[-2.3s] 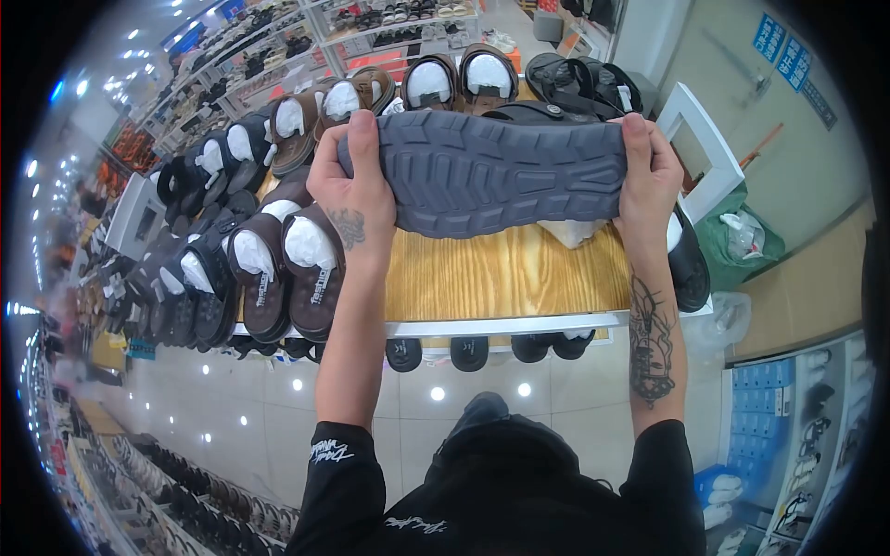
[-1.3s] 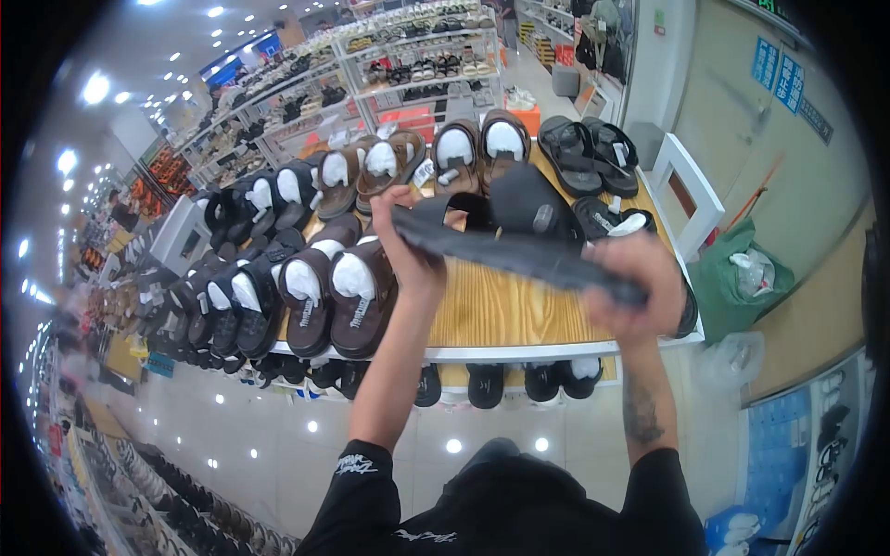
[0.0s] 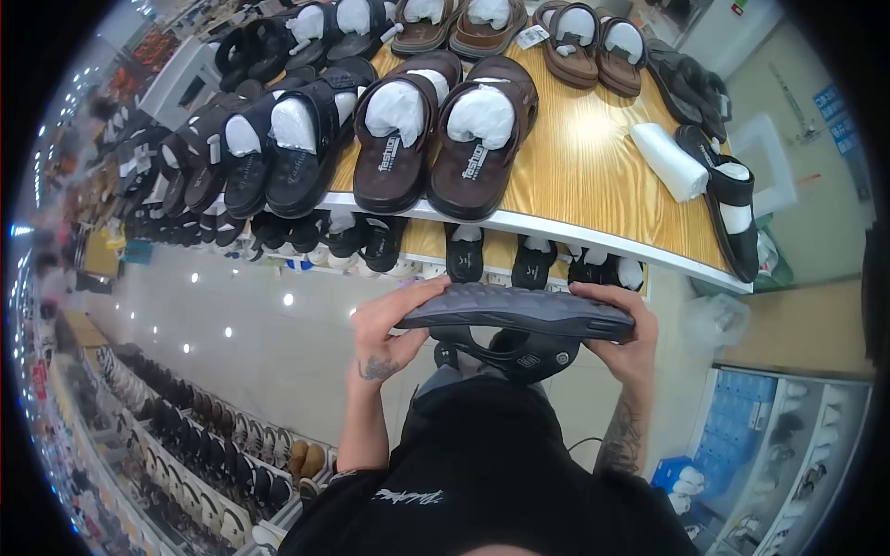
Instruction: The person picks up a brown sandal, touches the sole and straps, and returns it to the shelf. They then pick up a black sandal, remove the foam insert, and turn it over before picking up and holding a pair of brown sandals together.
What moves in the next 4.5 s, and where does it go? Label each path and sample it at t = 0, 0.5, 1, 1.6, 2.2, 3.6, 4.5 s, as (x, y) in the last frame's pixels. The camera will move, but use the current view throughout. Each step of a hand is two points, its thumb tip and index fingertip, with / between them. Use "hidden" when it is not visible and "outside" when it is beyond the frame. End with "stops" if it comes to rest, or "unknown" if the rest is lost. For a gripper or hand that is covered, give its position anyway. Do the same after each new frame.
black sandal: (515, 320) (438, 325) (413, 325) (377, 325) (374, 324) (363, 344) (350, 342)
left hand: (424, 321)/(437, 288) (375, 324)/(374, 292) (350, 320)/(335, 291) (290, 324)/(332, 286) (358, 352)/(368, 300) (331, 337)/(382, 312) (314, 334)/(367, 301)
right hand: (576, 334)/(593, 291) (497, 341)/(497, 307) (493, 340)/(504, 311) (465, 358)/(453, 335) (447, 373)/(422, 364) (408, 390)/(392, 374) (399, 427)/(386, 412)

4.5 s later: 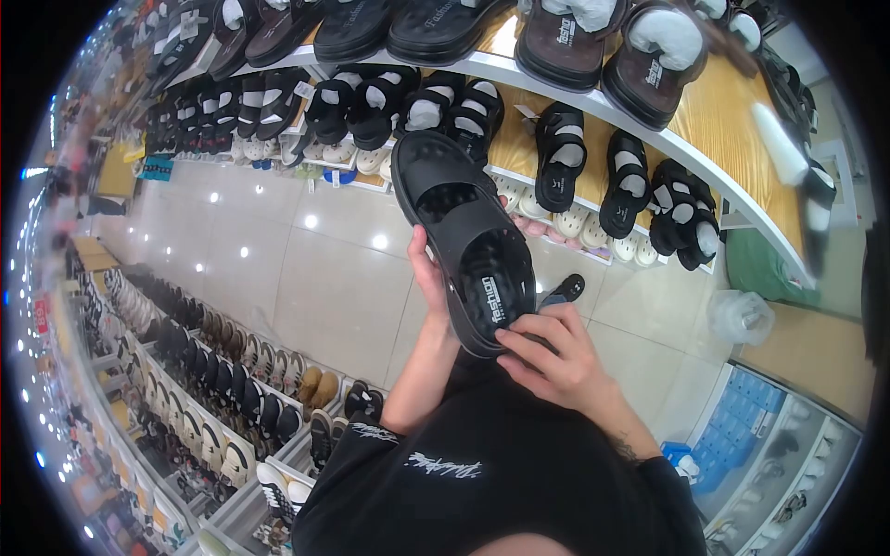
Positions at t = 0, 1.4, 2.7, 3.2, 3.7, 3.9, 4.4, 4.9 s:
black sandal: (464, 239) (447, 225) (473, 225) (483, 226) (484, 228) (491, 225) (508, 231) (478, 228)
left hand: (411, 225)/(483, 195) (392, 217)/(465, 178) (423, 216)/(494, 192) (436, 221)/(507, 210) (429, 209)/(513, 198) (437, 206)/(520, 195) (462, 218)/(527, 215) (456, 216)/(513, 184)
right hand: (511, 357)/(509, 336) (507, 346)/(507, 336) (522, 298)/(522, 262) (518, 287)/(521, 253) (541, 298)/(545, 258) (536, 288)/(541, 255) (518, 275)/(536, 242) (512, 306)/(512, 277)

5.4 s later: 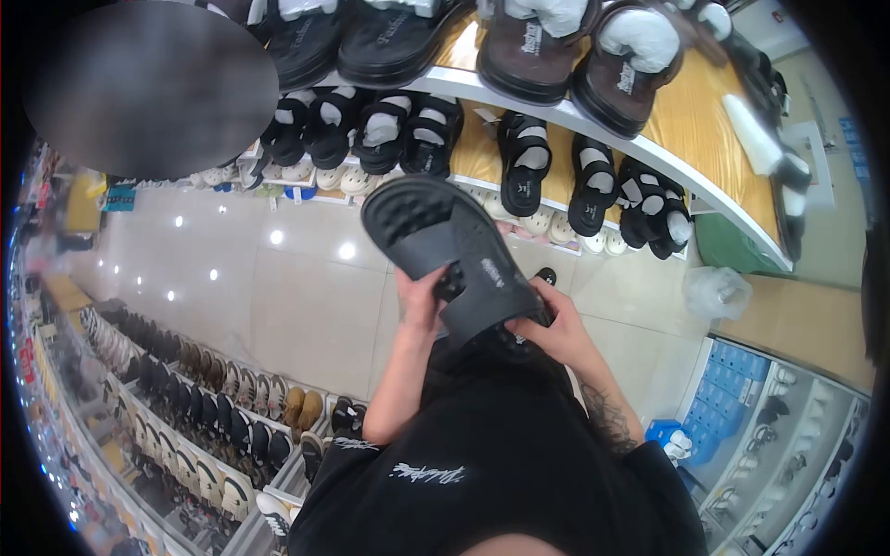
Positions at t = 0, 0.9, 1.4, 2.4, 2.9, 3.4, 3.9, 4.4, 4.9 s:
black sandal: (456, 264) (677, 258) (731, 210) (728, 182) (731, 226) (755, 232) (765, 197) (755, 175) (748, 164)
white foam insert: (752, 135) (752, 135) (752, 135) (777, 285) (780, 271) (742, 220) (765, 172) (756, 152) (752, 142)
left hand: (454, 266)/(428, 232) (644, 282)/(642, 253) (707, 177)/(736, 204) (716, 172)/(724, 177) (721, 212)/(726, 219) (746, 210)/(762, 235) (716, 206)/(728, 223) (728, 214)/(724, 233) (726, 205)/(715, 227)
right hand: (508, 321)/(510, 296) (669, 340)/(663, 311) (780, 226)/(799, 210) (764, 334)/(805, 305) (752, 336)/(807, 311) (737, 339)/(746, 298) (766, 274)/(751, 254) (772, 249)/(757, 252) (803, 255)/(789, 249)

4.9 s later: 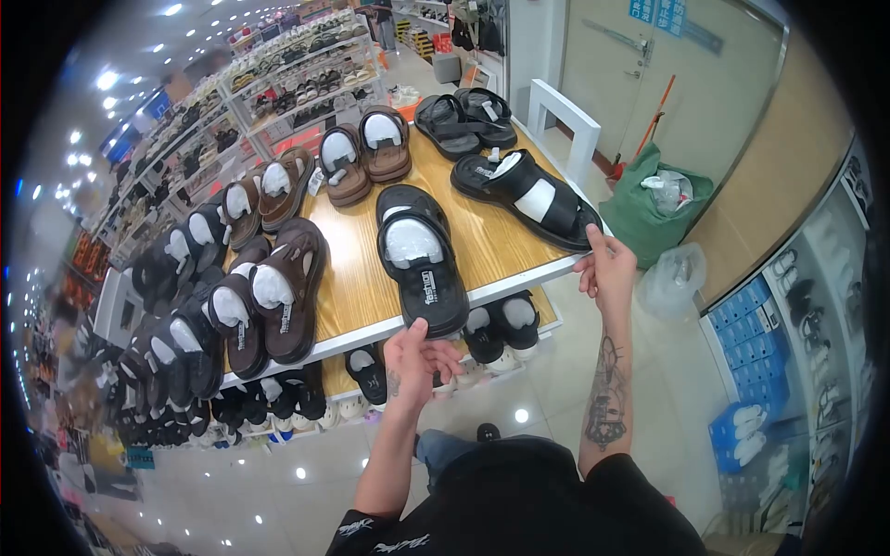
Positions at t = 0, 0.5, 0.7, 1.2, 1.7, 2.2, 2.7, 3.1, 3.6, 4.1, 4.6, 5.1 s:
black sandal with tag: (528, 196) (564, 209) (571, 347) (506, 390) (478, 407) (442, 384) (431, 386) (405, 409) (396, 421) (431, 415) (419, 429) (393, 457)
white foam insert: (531, 193) (586, 209) (611, 341) (524, 402) (488, 424) (475, 376) (484, 385) (547, 266) (508, 244) stops
left hand: (418, 318)/(443, 333) (407, 326)/(473, 339) (482, 360)/(529, 369) (468, 382)/(512, 377) (442, 404)/(470, 403) (442, 403)/(464, 378) (425, 408)/(446, 383) (385, 424)/(416, 380) (373, 436)/(405, 389) (412, 461)/(394, 417) (366, 442)/(355, 420) (349, 466)/(344, 446)
right hand: (596, 225)/(591, 234) (656, 250)/(643, 253) (664, 270)/(646, 268) (558, 302)/(554, 301) (498, 355)/(488, 349) (482, 414)/(502, 369) (497, 408)/(512, 363) (563, 293)/(595, 256) (534, 360)/(539, 331) (491, 401)/(481, 378) (465, 406)/(464, 378) (447, 447)/(443, 410)

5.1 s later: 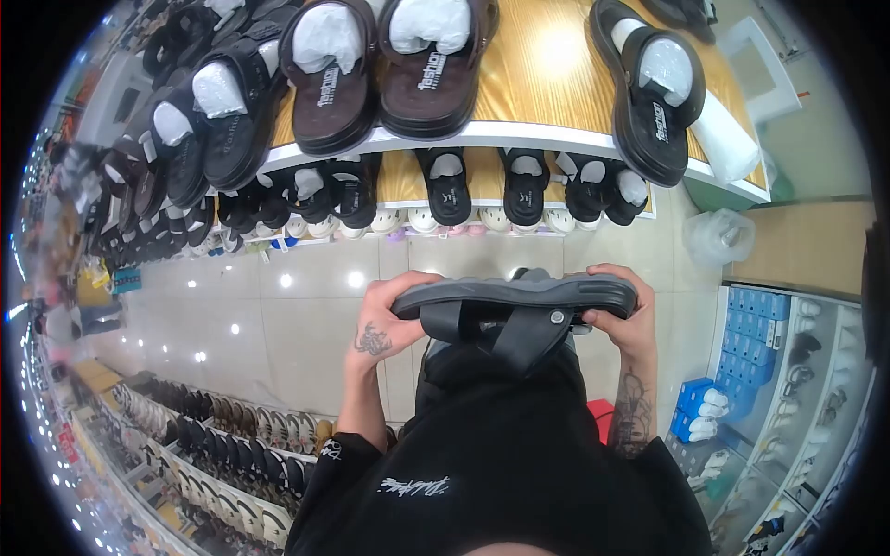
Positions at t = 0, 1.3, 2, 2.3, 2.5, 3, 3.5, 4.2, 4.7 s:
black sandal with tag: (512, 311) (473, 304) (443, 308) (409, 305) (401, 298) (428, 302) (402, 300) (492, 315) (534, 364)
left hand: (440, 310)/(439, 280) (417, 306)/(407, 273) (336, 339)/(317, 291) (360, 337)/(325, 290) (341, 321)/(322, 296) (377, 332)/(331, 273) (338, 319)/(339, 281) (473, 346)/(434, 287) (515, 396)/(493, 345)
right hand: (582, 316)/(591, 270) (515, 305)/(509, 253) (547, 284)/(552, 208) (506, 282)/(510, 220) (493, 287)/(507, 231) (526, 295)/(532, 244) (478, 339)/(476, 310) (518, 375)/(513, 339) (548, 415)/(547, 383)

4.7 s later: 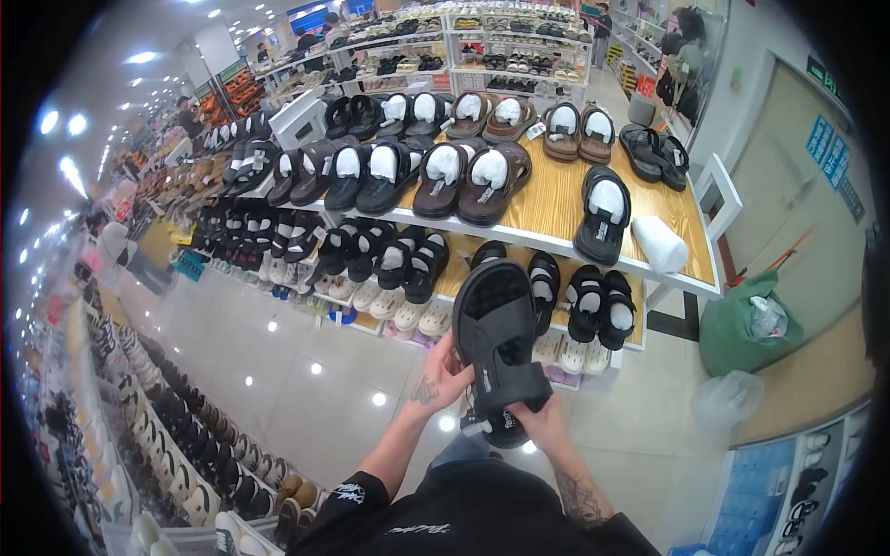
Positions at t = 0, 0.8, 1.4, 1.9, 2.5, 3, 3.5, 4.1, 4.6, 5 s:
black sandal with tag: (499, 350) (508, 350) (491, 323) (510, 292) (530, 309) (540, 316) (532, 280) (527, 318) (522, 322) (519, 328)
left hand: (482, 365)/(477, 323) (476, 355)/(473, 327) (426, 319)/(454, 268) (454, 257)/(458, 243) (466, 303)/(463, 286) (482, 337)/(484, 315) (502, 350)/(494, 319) (519, 331)/(519, 301) (524, 337)/(522, 318) (520, 347)/(518, 323)
right hand: (503, 402)/(508, 382) (516, 395)/(515, 381) (512, 371)/(514, 340) (567, 340)/(571, 312) (594, 307)/(605, 286) (601, 300)/(600, 285) (555, 325)/(552, 293) (532, 343)/(535, 323) (531, 345)/(532, 324) (530, 350)/(530, 326)

